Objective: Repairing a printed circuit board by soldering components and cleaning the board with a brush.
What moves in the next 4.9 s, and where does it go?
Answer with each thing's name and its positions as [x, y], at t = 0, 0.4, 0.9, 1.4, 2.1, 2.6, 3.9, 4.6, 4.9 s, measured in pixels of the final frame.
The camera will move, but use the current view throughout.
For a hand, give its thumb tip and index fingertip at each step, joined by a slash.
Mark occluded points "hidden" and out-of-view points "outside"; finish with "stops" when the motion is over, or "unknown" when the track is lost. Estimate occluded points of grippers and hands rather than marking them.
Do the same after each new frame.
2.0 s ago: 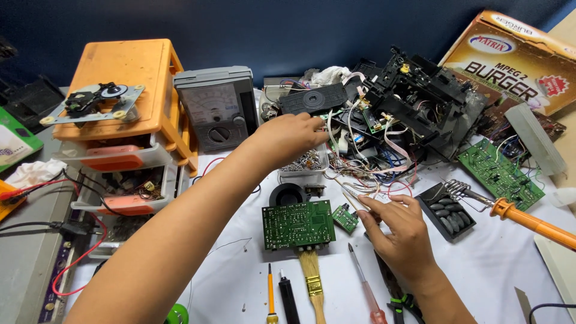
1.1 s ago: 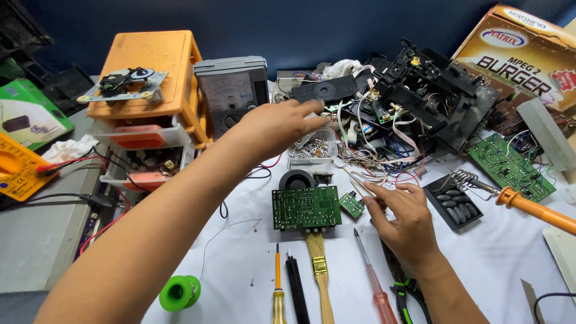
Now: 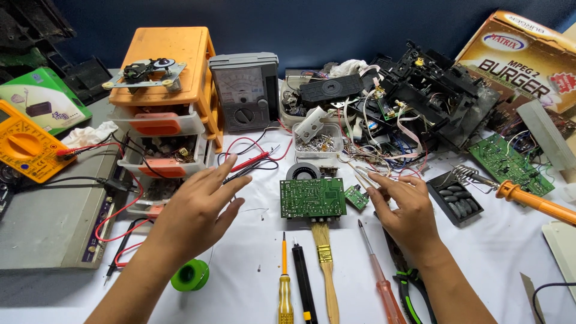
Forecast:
orange soldering iron: [522, 196] [522, 196] [522, 196] [522, 196] [522, 196] [522, 196] hidden [412, 176] [388, 189]
thin solder wire: [247, 211] [247, 211] [247, 211] [247, 211] [263, 198] [264, 197] [261, 199] [267, 188] [275, 184]
left hand: [241, 202]/[251, 180] [264, 207]/[273, 190] [260, 210]/[270, 202] [254, 210]/[264, 201] [251, 204]/[249, 204] [251, 203]/[250, 201] [255, 204]/[252, 200] [272, 189]/[269, 188] [275, 187]/[277, 183]
right hand: [370, 188]/[369, 174] [368, 189]/[366, 173] [363, 193]/[364, 175] [365, 191]/[366, 175] [408, 173]/[412, 156] [540, 226]/[520, 254] unknown

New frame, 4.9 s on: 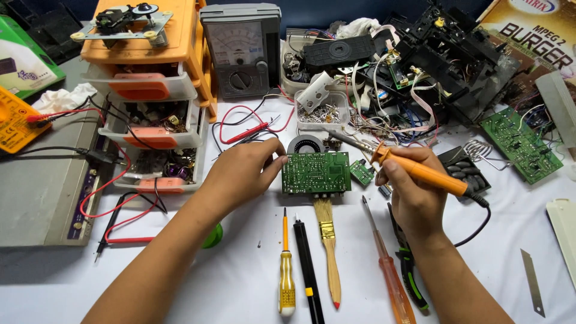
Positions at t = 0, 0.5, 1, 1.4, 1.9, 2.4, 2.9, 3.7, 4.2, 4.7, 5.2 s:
orange soldering iron: [403, 164] [381, 175] [372, 183] stops
right hand: [389, 161]/[394, 151] [369, 177]/[375, 169] [363, 182]/[368, 176] [362, 182]/[366, 176] stops

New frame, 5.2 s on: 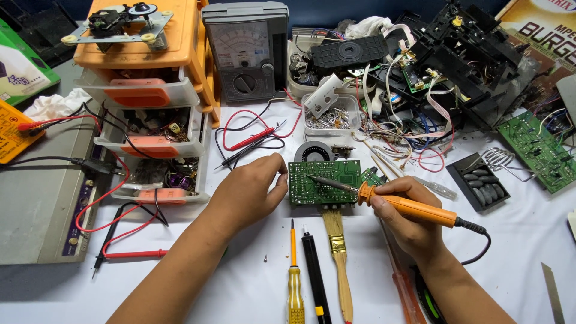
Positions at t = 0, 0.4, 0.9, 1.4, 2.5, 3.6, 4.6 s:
orange soldering iron: [387, 201] [386, 200] [389, 199] [388, 201] [386, 202] [423, 185] [426, 199]
thin solder wire: [291, 173] [290, 173] [290, 172] [291, 174] [291, 174] [277, 157] hidden
left hand: [282, 177]/[282, 176] [281, 176]/[282, 174] [283, 176]/[284, 175] [282, 177]/[283, 176] [282, 178]/[283, 176] [273, 164]/[271, 161] [290, 186]/[288, 186]
right hand: [376, 196]/[378, 191] [375, 197]/[376, 191] [377, 196]/[378, 191] [378, 197]/[379, 191] [375, 197]/[375, 191] [416, 176]/[414, 174] [412, 191]/[417, 189]

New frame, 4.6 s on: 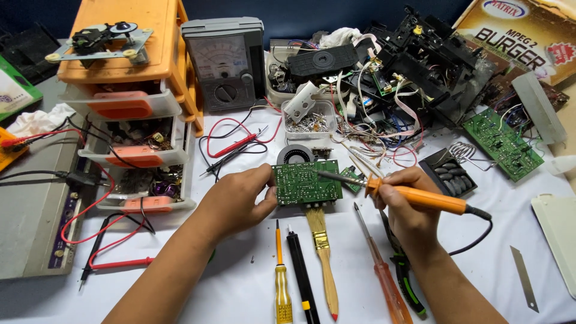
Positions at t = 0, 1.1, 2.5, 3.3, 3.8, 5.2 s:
orange soldering iron: [396, 192] [377, 205] [374, 206] [394, 196] [401, 195] [362, 207]
right hand: [384, 185]/[388, 183] [365, 200]/[366, 198] [364, 201]/[365, 199] [383, 189]/[385, 188] [392, 188]/[394, 188] [349, 206]/[353, 202]

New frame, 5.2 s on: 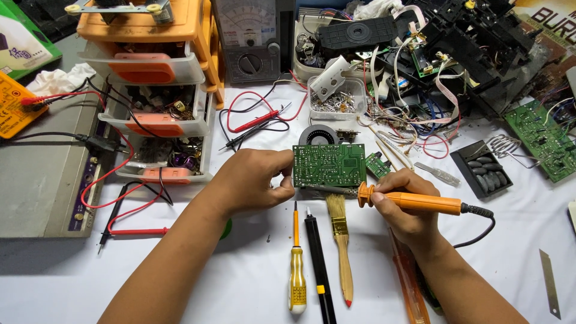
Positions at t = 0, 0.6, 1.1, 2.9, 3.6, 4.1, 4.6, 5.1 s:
orange soldering iron: [389, 198] [388, 195] [388, 198] outside outside outside outside outside
left hand: [288, 178]/[284, 178] [287, 178]/[284, 179] [288, 178]/[284, 179] [264, 157]/[261, 153] [273, 157]/[270, 154] [271, 158]/[274, 145] [300, 165]/[304, 138] [302, 203]/[307, 140]
right hand: [375, 195]/[379, 192] [376, 191]/[380, 190] [374, 194]/[379, 193] outside outside [565, 179]/outside [422, 249]/[422, 232] [356, 253]/[347, 255]

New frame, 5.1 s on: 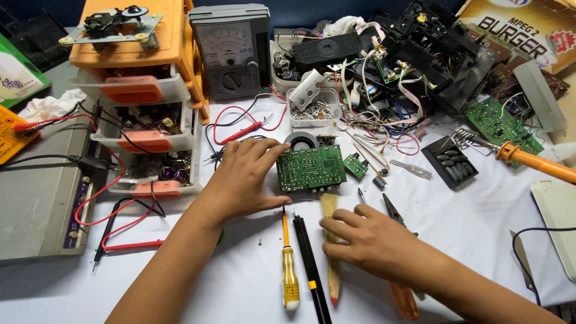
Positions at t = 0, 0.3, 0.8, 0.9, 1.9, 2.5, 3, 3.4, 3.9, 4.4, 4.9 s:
wooden-handled paintbrush: [332, 243] [366, 218] [364, 175] [355, 165] [308, 159] [314, 141] [330, 130] [304, 177] [304, 176] [318, 162] [339, 153]
left hand: [289, 204]/[288, 146] [288, 203]/[282, 148] [285, 198]/[282, 151] [284, 196]/[281, 150] stops
right hand: [342, 245]/[334, 248] [362, 230]/[355, 218] [343, 192]/[338, 184] [333, 180]/[335, 179] [291, 173]/[291, 168] [295, 154]/[297, 152] [309, 140]/[306, 138] [287, 190]/[288, 183] [286, 192]/[288, 188] [306, 174]/[308, 170] [318, 162]/[323, 157]

